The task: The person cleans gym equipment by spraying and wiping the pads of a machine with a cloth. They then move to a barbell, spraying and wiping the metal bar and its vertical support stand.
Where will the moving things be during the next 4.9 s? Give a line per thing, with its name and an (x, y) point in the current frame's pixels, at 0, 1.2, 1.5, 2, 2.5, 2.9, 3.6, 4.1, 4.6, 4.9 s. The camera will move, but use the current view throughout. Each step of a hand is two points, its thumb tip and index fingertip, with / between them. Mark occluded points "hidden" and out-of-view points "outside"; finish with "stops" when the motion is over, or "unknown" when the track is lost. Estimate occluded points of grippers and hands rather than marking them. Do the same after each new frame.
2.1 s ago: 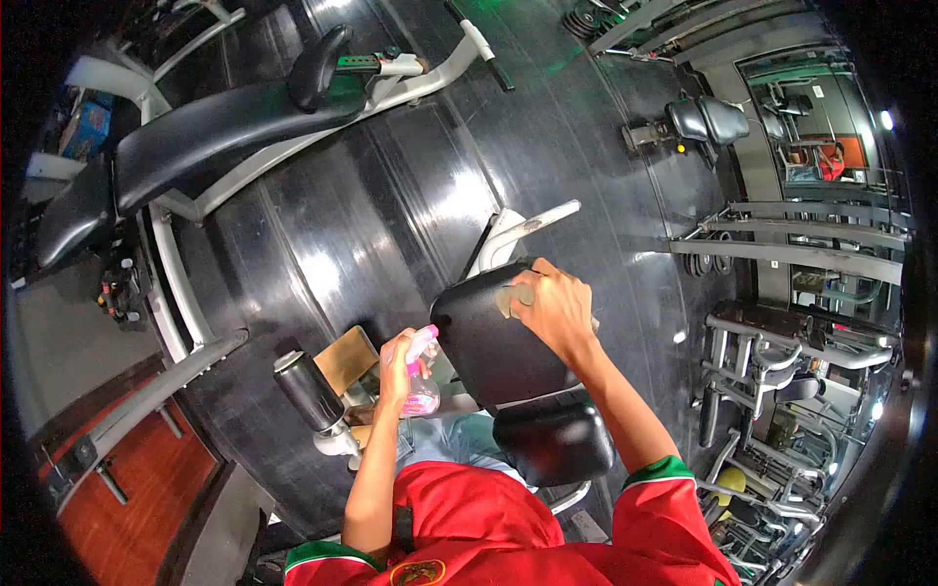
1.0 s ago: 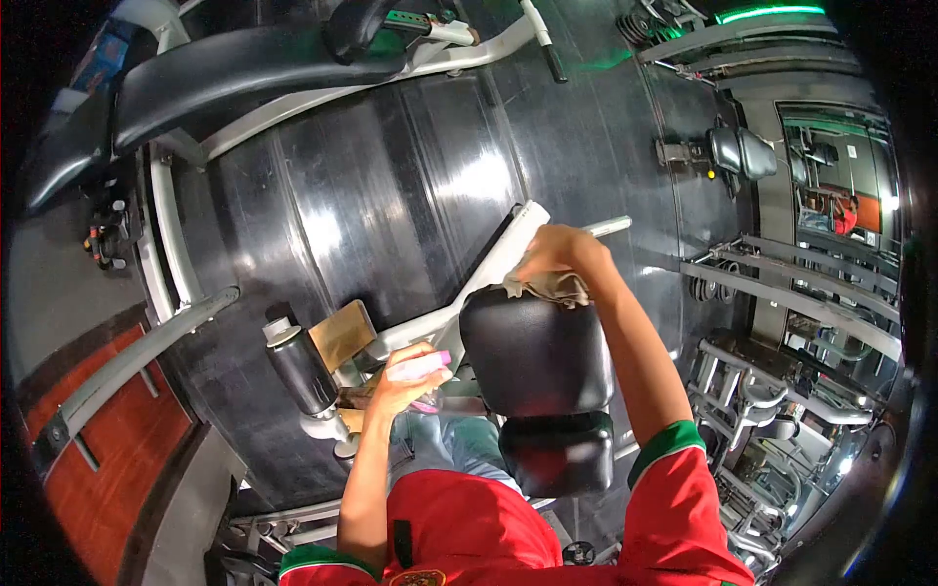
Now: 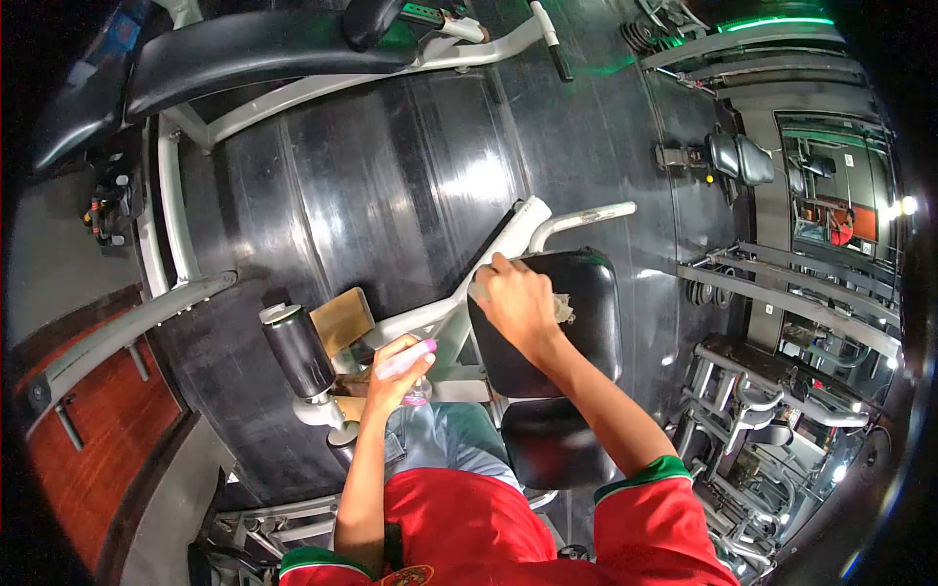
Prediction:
pink spray bottle: (413, 375) (434, 420) (438, 431) (446, 432) (456, 433) (438, 435) (425, 432) (411, 428) (400, 413) (399, 400)
beige cleaning cloth: (533, 303) (544, 354) (542, 372) (551, 392) (539, 410) (570, 403) (518, 345) (499, 327) (505, 327) (544, 241)
left hand: (433, 357)/(426, 358) (450, 403)/(444, 406) (451, 417)/(448, 417) (463, 415)/(456, 418) (473, 417)/(468, 418) (450, 418)/(447, 419) (432, 414)/(431, 415) (417, 407)/(415, 410) (402, 395)/(403, 398) (405, 383)/(406, 382)
right hand: (485, 296)/(490, 283) (504, 344)/(506, 336) (530, 369)/(533, 356) (524, 392)/(524, 386) (508, 410)/(508, 404) (530, 415)/(527, 406) (469, 339)/(472, 339) (466, 331)/(456, 314) (461, 342)/(462, 338) (482, 247)/(490, 237)

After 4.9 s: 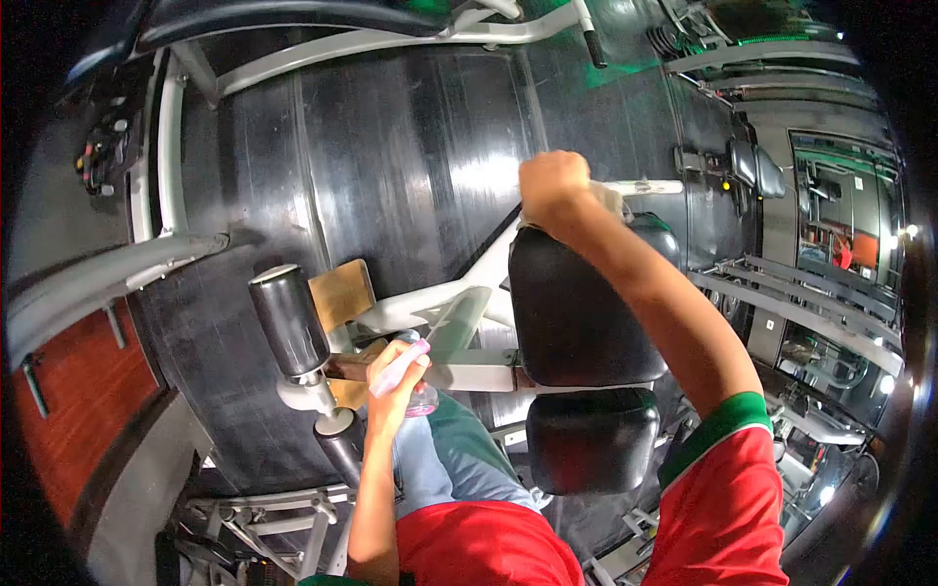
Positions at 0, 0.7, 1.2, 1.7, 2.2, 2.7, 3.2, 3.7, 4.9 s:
pink spray bottle: (415, 381) (551, 391) (615, 519) (598, 553) (630, 505) (640, 500) (650, 498) stops
beige cleaning cloth: (601, 202) (630, 433) (618, 519) (586, 547) (603, 523) (617, 514) (661, 454) (651, 449) (626, 462)
left hand: (425, 359)/(425, 358) (581, 360)/(580, 359) (647, 505)/(629, 504) (644, 537)/(625, 531) (667, 490)/(650, 486) (668, 479)/(652, 480) (675, 475)/(660, 473) (671, 472)/(661, 463) (672, 471)/(659, 463)
right hand: (529, 202)/(538, 193) (643, 415)/(634, 400) (640, 514)/(634, 501) (601, 553)/(608, 535) (610, 530)/(615, 516) (622, 520)/(624, 513) (655, 458)/(664, 454) (648, 452)/(657, 447) (628, 466)/(625, 461)

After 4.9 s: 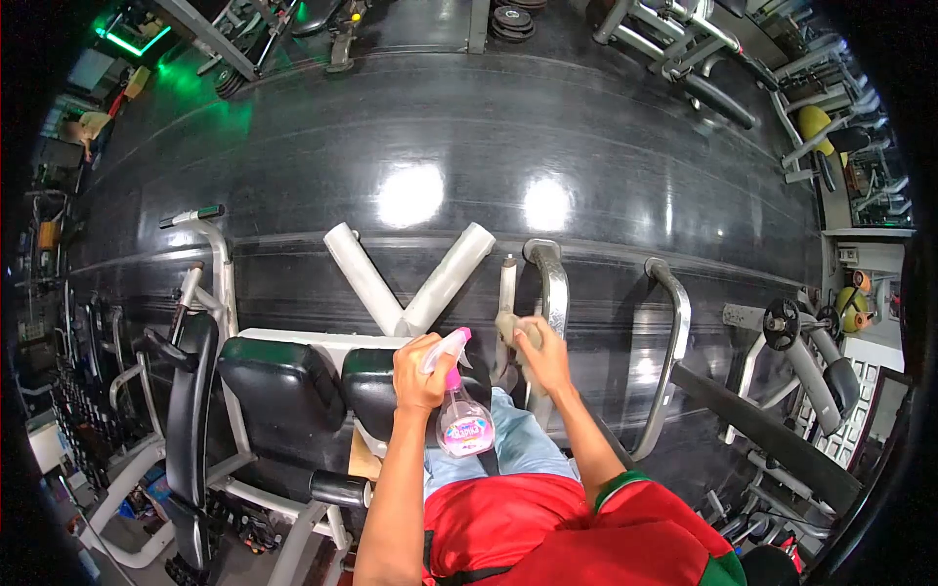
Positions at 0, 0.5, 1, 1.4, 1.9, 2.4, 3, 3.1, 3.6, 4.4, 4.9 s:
pink spray bottle: (460, 407) (458, 407) (461, 410) (464, 411) (464, 411) (465, 410) (464, 409) (464, 410) (463, 408) (454, 388) (431, 361)
beige cleaning cloth: (514, 330) (504, 274) (499, 338) (497, 391) (499, 391) (519, 347) (516, 340) (514, 315) (514, 289) (534, 298) (462, 274)
left hand: (452, 353)/(452, 353) (450, 355)/(451, 352) (450, 355)/(450, 354) (448, 354)/(450, 353) (448, 353)/(450, 351) (450, 355)/(452, 350) (452, 354)/(450, 354) (451, 354)/(450, 353) (452, 354)/(450, 355) (418, 331)/(441, 323) (370, 326)/(388, 303)
right hand: (519, 332)/(521, 324) (497, 295)/(498, 285) (507, 352)/(504, 336) (496, 390)/(494, 388) (515, 363)/(501, 359) (515, 303)/(501, 314) (521, 301)/(510, 300) (523, 275)/(512, 273) (509, 288)/(517, 274) (522, 270)/(523, 267) (437, 244)/(436, 243)

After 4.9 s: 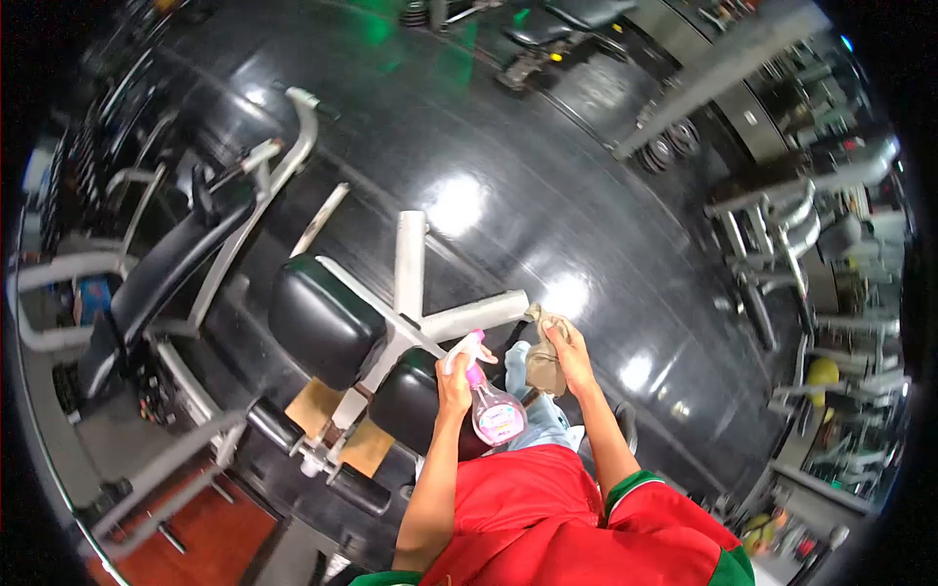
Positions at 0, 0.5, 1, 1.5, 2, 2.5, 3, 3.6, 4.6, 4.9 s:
pink spray bottle: (490, 400) (486, 373) (485, 361) (472, 345) (453, 283) (469, 230) (463, 151) (357, 175) (309, 247) (310, 247)
beige cleaning cloth: (545, 355) (513, 271) (437, 279) (421, 268) (373, 223) (375, 187) (367, 126) (288, 162) (317, 211) (301, 237)
left hand: (464, 347)/(479, 336) (431, 340)/(455, 334) (437, 335)/(436, 322) (418, 339)/(417, 324) (406, 302)/(399, 296) (417, 253)/(419, 251) (408, 168)/(417, 170) (311, 216)/(329, 204) (275, 285)/(284, 273) (278, 286)/(284, 280)
right hand: (546, 325)/(540, 319) (495, 255)/(489, 248) (422, 279)/(405, 271) (407, 272)/(390, 266) (359, 233)/(341, 238) (365, 199)/(350, 208) (354, 139)/(339, 152) (282, 170)/(273, 184) (322, 201)/(318, 221) (301, 228)/(301, 242)

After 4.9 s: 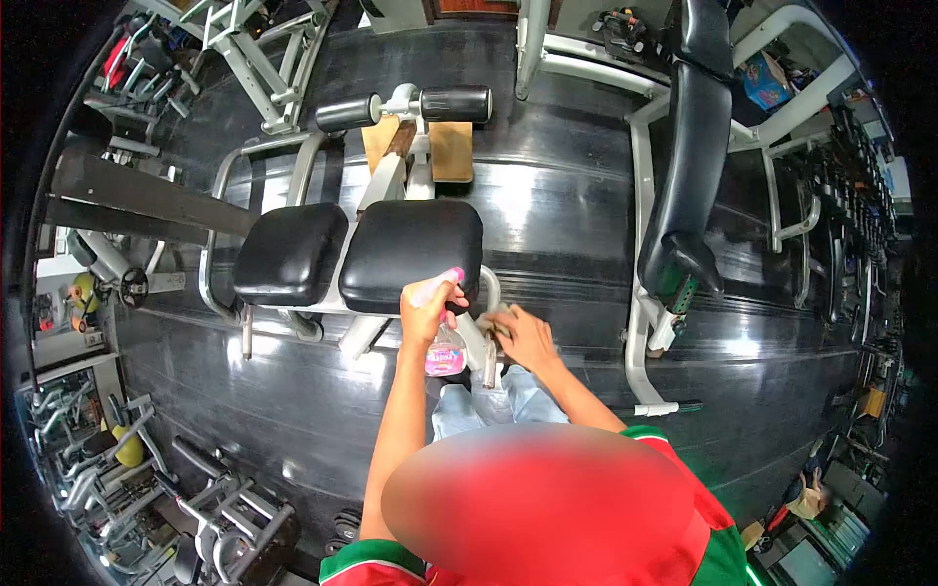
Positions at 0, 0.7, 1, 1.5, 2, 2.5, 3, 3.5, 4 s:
pink spray bottle: (444, 337) (446, 335) (446, 335) (445, 335) (433, 346) stops
beige cleaning cloth: (492, 324) (506, 316) (503, 300) (498, 367) (498, 295) (505, 350) (491, 382) (492, 397) (492, 395)
right hand: (498, 332)/(490, 318) (498, 301)/(503, 282) (496, 271)/(488, 272) (497, 341)/(489, 345) (489, 311)/(488, 290) (484, 349)/(486, 334) (486, 390)/(490, 375) (493, 367)/(499, 364) (500, 361)/(485, 364)

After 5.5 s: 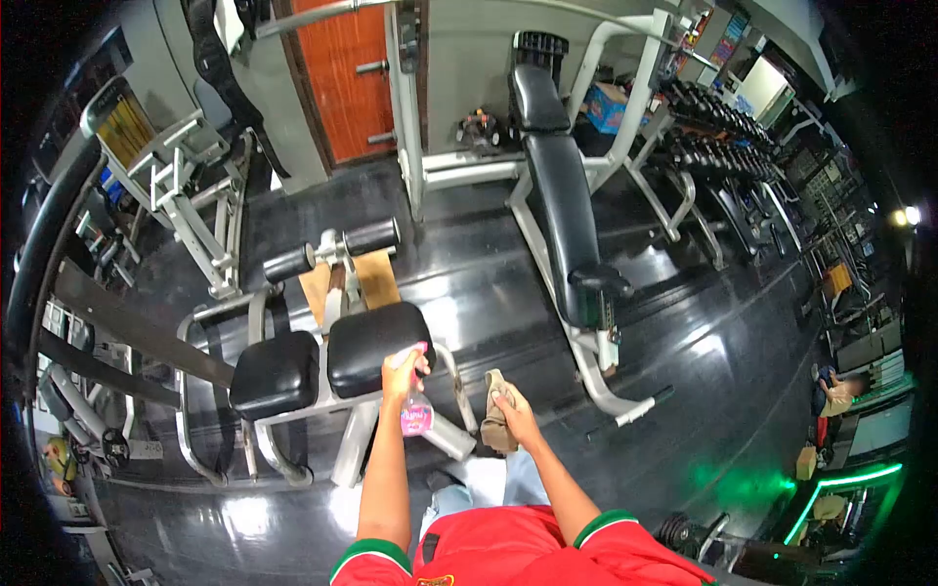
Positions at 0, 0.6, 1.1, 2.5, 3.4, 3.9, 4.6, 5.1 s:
pink spray bottle: (416, 400) (500, 336) (512, 252) (339, 34) (299, 41) (275, 50) (253, 47) (254, 43)
beige cleaning cloth: (497, 415) (572, 311) (555, 207) (335, 1) (334, 4) (333, 3) (257, 28) (269, 21)
left hand: (419, 350)/(425, 350) (489, 280)/(493, 296) (491, 198)/(493, 199) (329, 17)/(332, 19) (284, 19)/(288, 25) (260, 32)/(265, 36) (259, 41)/(257, 42) (259, 36)/(257, 41)
right hand: (495, 394)/(495, 383) (570, 285)/(563, 280) (552, 193)/(547, 178) (343, 4)/outside (339, 8)/outside (339, 6)/outside (260, 27)/(256, 26) (271, 18)/(273, 19)

